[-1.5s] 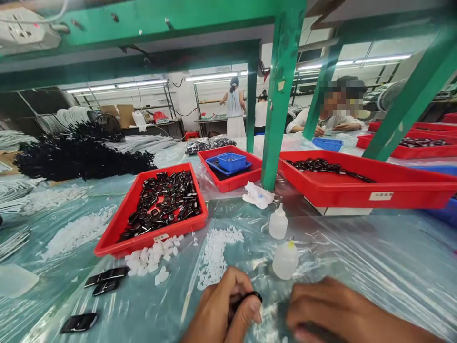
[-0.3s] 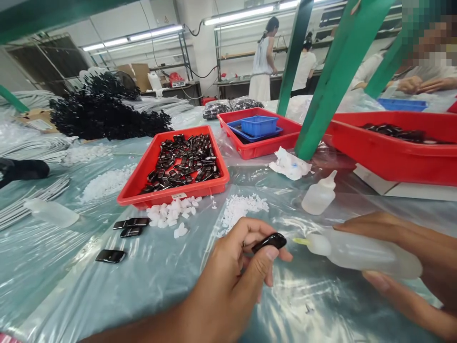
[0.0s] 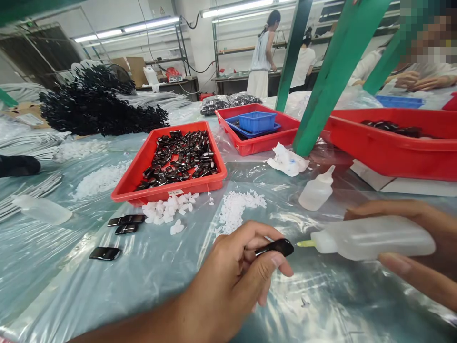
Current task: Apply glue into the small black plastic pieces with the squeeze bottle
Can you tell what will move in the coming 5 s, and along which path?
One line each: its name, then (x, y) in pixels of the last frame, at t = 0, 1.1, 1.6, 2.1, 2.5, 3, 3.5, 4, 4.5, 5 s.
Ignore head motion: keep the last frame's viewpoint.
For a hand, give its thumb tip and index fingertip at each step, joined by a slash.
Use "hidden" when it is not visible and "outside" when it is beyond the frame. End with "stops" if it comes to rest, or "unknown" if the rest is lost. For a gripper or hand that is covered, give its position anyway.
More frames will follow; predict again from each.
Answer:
translucent squeeze bottle with yellow nozzle: (371, 238) (379, 244) (381, 245) (380, 240) (381, 245) (386, 247) (381, 239) (381, 244) (385, 250) (387, 253)
small glossy black plastic piece: (275, 249) (282, 256) (283, 257) (284, 259) (287, 263) (288, 264) (287, 269) (286, 266) (289, 268) (290, 269)
left hand: (283, 250)/(283, 245) (293, 267)/(296, 253) (294, 268)/(296, 255) (297, 270)/(301, 253) (297, 272)/(303, 255) (296, 272)/(305, 257) (309, 288)/(285, 265) (283, 256)/(292, 287) (279, 257)/(274, 302) (280, 257)/(274, 302)
right hand: (366, 246)/(353, 216) (373, 253)/(363, 223) (373, 253)/(362, 226) (379, 250)/(366, 216) (385, 254)/(363, 222) (375, 235)/(353, 201) (395, 246)/(367, 218) (385, 247)/(363, 223) (376, 250)/(360, 219) (381, 257)/(365, 230)

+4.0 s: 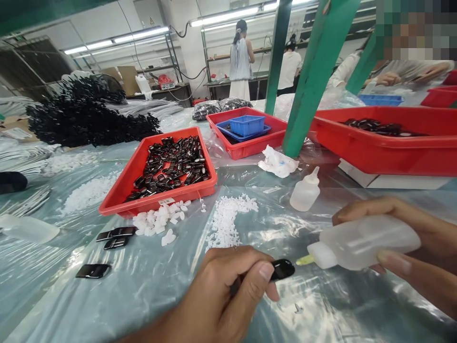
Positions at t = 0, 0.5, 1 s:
translucent squeeze bottle with yellow nozzle: (365, 243) (369, 249) (372, 251)
left hand: (270, 263)/(282, 293) (267, 263)/(264, 311) (268, 263)/(263, 311)
right hand: (368, 246)/(348, 223) (359, 250)/(346, 218) (366, 255)/(351, 229)

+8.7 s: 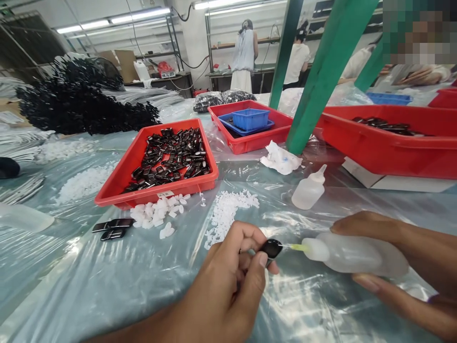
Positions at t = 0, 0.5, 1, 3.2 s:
small glossy black plastic piece: (269, 250) (271, 253) (279, 268) (286, 276)
left hand: (265, 252)/(266, 253) (267, 257)/(271, 257) (278, 274)/(285, 270) (281, 275)/(291, 274)

